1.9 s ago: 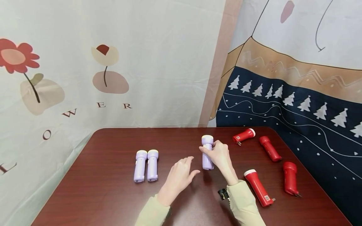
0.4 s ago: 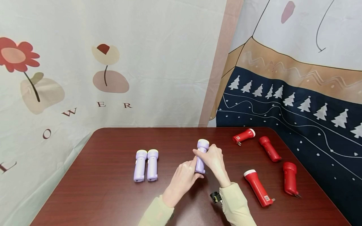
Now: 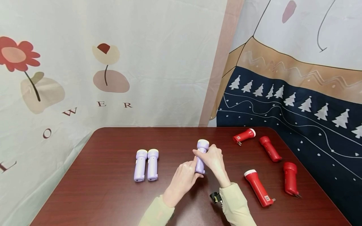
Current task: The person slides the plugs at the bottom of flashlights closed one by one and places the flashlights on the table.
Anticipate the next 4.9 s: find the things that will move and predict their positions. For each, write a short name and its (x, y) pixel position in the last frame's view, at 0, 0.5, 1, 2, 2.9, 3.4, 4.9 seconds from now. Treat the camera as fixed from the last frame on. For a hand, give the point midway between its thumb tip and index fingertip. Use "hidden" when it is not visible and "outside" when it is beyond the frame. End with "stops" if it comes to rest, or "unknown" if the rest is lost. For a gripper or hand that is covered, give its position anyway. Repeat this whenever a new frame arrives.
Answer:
left hand: (195, 166) (195, 166) (194, 166) (194, 166) (193, 166) (192, 167) (177, 165)

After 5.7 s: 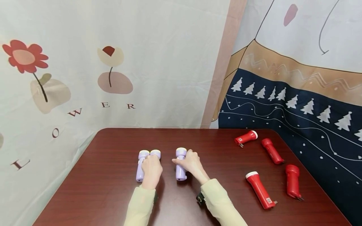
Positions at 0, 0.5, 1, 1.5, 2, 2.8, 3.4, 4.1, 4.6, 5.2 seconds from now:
lavender flashlight: (181, 164) (169, 165) stops
red flashlight with white rim: (260, 190) (260, 190) (260, 190) (260, 190) (260, 190) (260, 190) (259, 190) (254, 186) (243, 177) (234, 167)
right hand: (175, 159) (162, 160) (161, 158) (164, 161) (181, 168) (238, 170) (250, 186) (247, 184) (238, 175) (228, 165)

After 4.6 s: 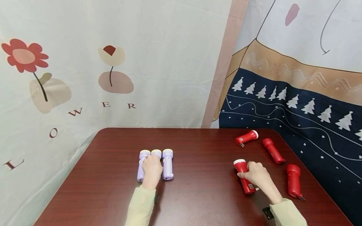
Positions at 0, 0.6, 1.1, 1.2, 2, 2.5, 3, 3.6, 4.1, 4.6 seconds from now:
red flashlight with white rim: (244, 176) (235, 167) (222, 160) (219, 160) (210, 157) (207, 156) (205, 157) stops
left hand: (153, 165) (153, 165) (152, 165) (152, 165) (168, 157) (191, 166) (198, 169) stops
right hand: (239, 175) (230, 165) (217, 157) (214, 157) (205, 154) (202, 153) (200, 154) stops

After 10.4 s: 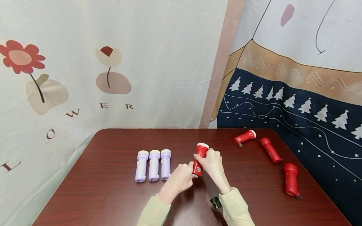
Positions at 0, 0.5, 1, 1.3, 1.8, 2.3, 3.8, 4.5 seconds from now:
red flashlight with white rim: (200, 159) (200, 159) (199, 160) (199, 160) (199, 161) (194, 163) (178, 165) (178, 165)
left hand: (189, 172) (188, 172) (189, 173) (190, 174) (165, 160) (162, 163) stops
right hand: (195, 156) (195, 157) (195, 157) (195, 158) (194, 159) (189, 161) (171, 161) (195, 153)

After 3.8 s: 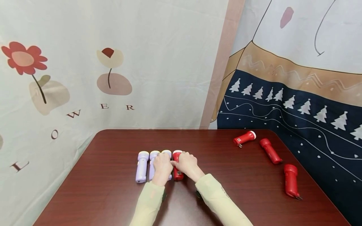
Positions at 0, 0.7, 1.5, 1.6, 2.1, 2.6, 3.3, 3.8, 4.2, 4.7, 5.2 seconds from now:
all-red flashlight: (291, 181) (291, 181) (291, 181) (291, 181) (290, 181) (278, 176) (251, 164) (235, 159) (225, 157) (217, 156) (212, 158)
left hand: (164, 161) (164, 164) (165, 165) (165, 165) (164, 165) (164, 164) (164, 164) (164, 162) (179, 163) (201, 167) (203, 169)
right hand: (171, 162) (196, 153) unknown

